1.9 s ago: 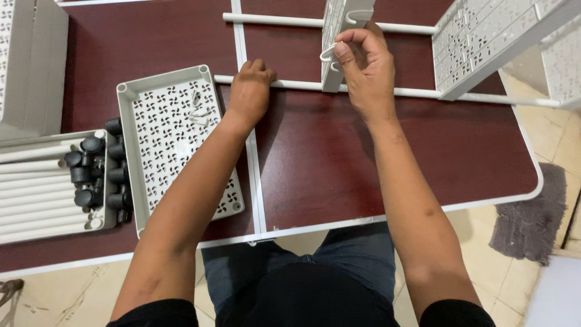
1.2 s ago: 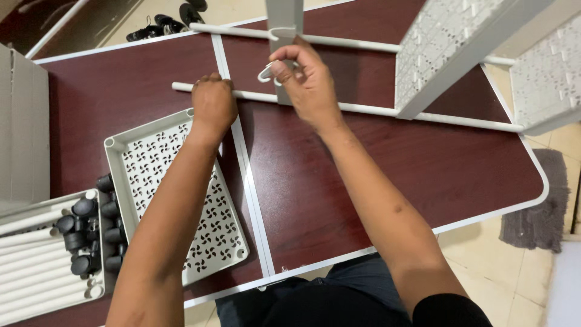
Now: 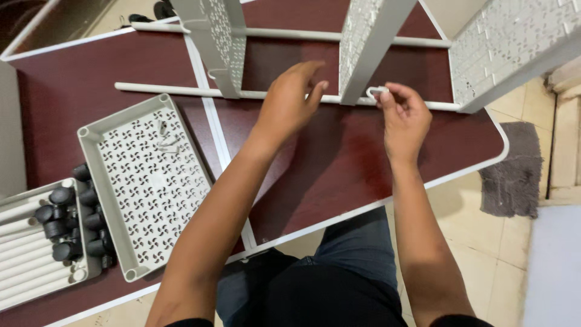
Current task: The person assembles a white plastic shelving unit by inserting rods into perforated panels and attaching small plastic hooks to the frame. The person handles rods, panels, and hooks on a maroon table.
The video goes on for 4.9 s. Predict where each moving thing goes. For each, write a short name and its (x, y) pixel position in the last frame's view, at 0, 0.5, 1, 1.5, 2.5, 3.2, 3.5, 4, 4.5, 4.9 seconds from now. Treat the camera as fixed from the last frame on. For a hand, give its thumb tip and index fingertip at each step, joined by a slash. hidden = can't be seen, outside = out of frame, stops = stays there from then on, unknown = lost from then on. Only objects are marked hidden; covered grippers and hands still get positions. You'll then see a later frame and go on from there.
small white plastic hook: (376, 92) (373, 79) (366, 83) (371, 83) (351, 86) stops
small white plastic hook: (169, 149) (169, 149) (169, 149) (169, 149) (169, 149) (169, 149) (171, 152) (213, 140) (319, 112) (388, 57)
left hand: (323, 82)/(320, 63) (357, 83)/(351, 70) (360, 88)/(350, 73) (357, 88)/(350, 71) (326, 149)/(323, 117) (163, 156)/(153, 150) (161, 152)/(157, 152) (209, 150)/(203, 149) (311, 123)/(307, 117) (356, 61)/(355, 34)
right hand: (384, 94)/(387, 86) (378, 80)/(379, 74) (370, 84)/(372, 80) (374, 81)/(377, 79) (363, 106)/(376, 81) (195, 175)/(188, 165) (186, 175)/(174, 160) (222, 138)/(219, 127) (326, 111)/(326, 100) (394, 56)/(399, 43)

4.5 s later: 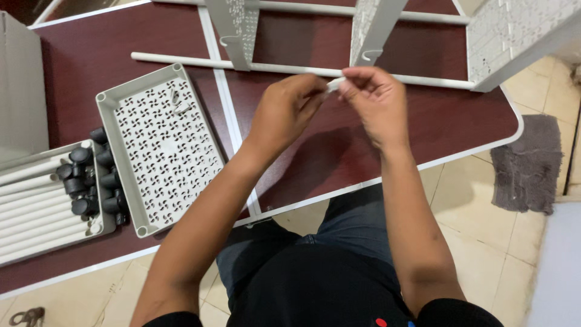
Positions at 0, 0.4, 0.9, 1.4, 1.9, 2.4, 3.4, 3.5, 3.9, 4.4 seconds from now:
small white plastic hook: (335, 84) (413, 31) (407, 22) (395, 20) (398, 15) (397, 17) (385, 4) stops
left hand: (326, 96)/(322, 89) (379, 34)/(380, 4) (383, 34)/outside (384, 42)/(380, 1) (388, 47)/outside (386, 46)/outside (303, 122)/(299, 98) (289, 134)/(287, 115) (212, 139)/(211, 128) (186, 114)/(177, 108)
right hand: (342, 86)/(344, 75) (420, 31)/(427, 18) (414, 20)/(418, 8) (398, 19)/(407, 9) (400, 15)/(419, 7) (394, 20)/(399, 7) (334, 93)/(340, 86) (299, 111)/(301, 105) (210, 127)/(205, 121) (201, 123)/(189, 107)

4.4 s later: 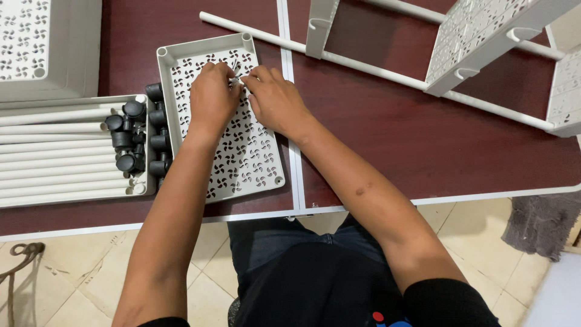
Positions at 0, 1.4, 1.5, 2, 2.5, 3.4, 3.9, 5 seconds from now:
small white plastic hook: (238, 80) (451, 110) (475, 113) outside (570, 94) (566, 92) (568, 89) (556, 87)
left hand: (238, 86)/(230, 78) (453, 121)/(459, 105) (476, 123)/(484, 108) (557, 94)/(578, 71) (554, 99)/(570, 60) (553, 94)/(569, 59) (549, 96)/(567, 58) (555, 96)/(570, 57)
right hand: (253, 98)/(244, 80) (454, 111)/(458, 103) (477, 113)/(481, 106) outside outside (580, 91)/(578, 86) outside/(579, 84) (563, 87)/(566, 84)

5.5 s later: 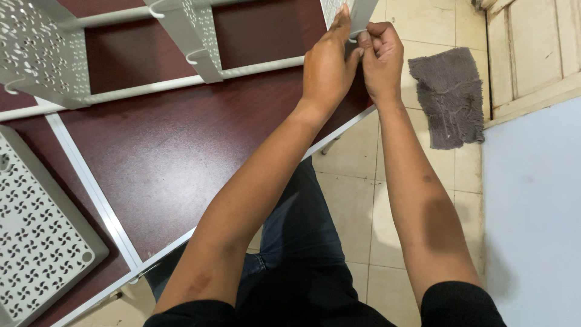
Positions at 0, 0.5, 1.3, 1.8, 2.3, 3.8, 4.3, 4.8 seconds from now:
small white plastic hook: (4, 163) (4, 163) (36, 154) (49, 150) (12, 150) outside outside outside
left hand: (358, 52)/(343, 4) (316, 93)/(304, 51) (46, 156)/(33, 145) (61, 151)/(43, 154) (32, 148)/(24, 146) (377, 12)/outside outside outside
right hand: (363, 34)/(364, 30) (342, 80)/(363, 49) (56, 155)/(43, 143) (61, 157)/(41, 151) (28, 151)/(0, 139) outside outside outside

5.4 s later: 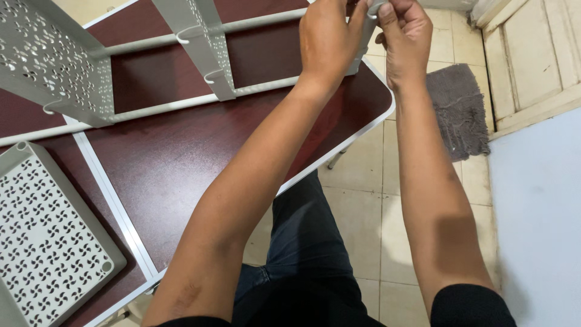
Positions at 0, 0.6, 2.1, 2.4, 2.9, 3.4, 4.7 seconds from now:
white plastic shelving unit: (200, 38) (200, 38) (200, 38) (200, 38) (200, 38) outside outside
perforated plastic shelf tray: (35, 238) (35, 238) (35, 238) (35, 238) (35, 238) (38, 235) outside
left hand: outside (369, 7)/outside (100, 261)/(66, 239) (110, 290)/(72, 264) (130, 325)/(89, 277) (113, 309)/(102, 286) outside/(41, 313)
right hand: (384, 4)/(381, 6) outside (161, 230)/(153, 183) (169, 257)/(157, 205) (214, 217)/(219, 183) (237, 78)/(269, 50) outside

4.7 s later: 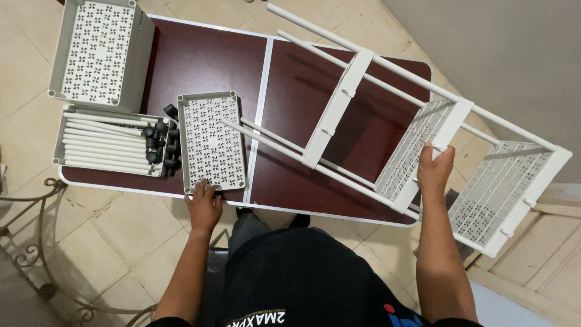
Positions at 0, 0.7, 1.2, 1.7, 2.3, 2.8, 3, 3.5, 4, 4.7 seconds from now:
white plastic shelving unit: (425, 153) (426, 155) (430, 154) (420, 150) (403, 146) (400, 145) (400, 145) (394, 146) (388, 149) (388, 146)
perforated plastic shelf tray: (212, 143) (208, 144) (219, 147) (220, 143) (222, 145) (221, 141) (222, 134) (225, 120) (234, 121) (229, 116)
left hand: (220, 198)/(216, 186) (210, 191)/(207, 183) (212, 192)/(207, 184) (188, 191)/(181, 185) (192, 187)/(182, 186) (195, 184)/(185, 183) (198, 179)/(184, 169) (210, 168)/(196, 161) (218, 160)/(209, 152) (219, 154)/(207, 146)
right hand: (428, 144)/(436, 146) (431, 142)/(438, 143) (437, 143)/(444, 138) (425, 138)/(454, 127) (276, 197)/(288, 192) (280, 202)/(294, 200) (281, 202)/(294, 200) (282, 192)/(294, 192) stops

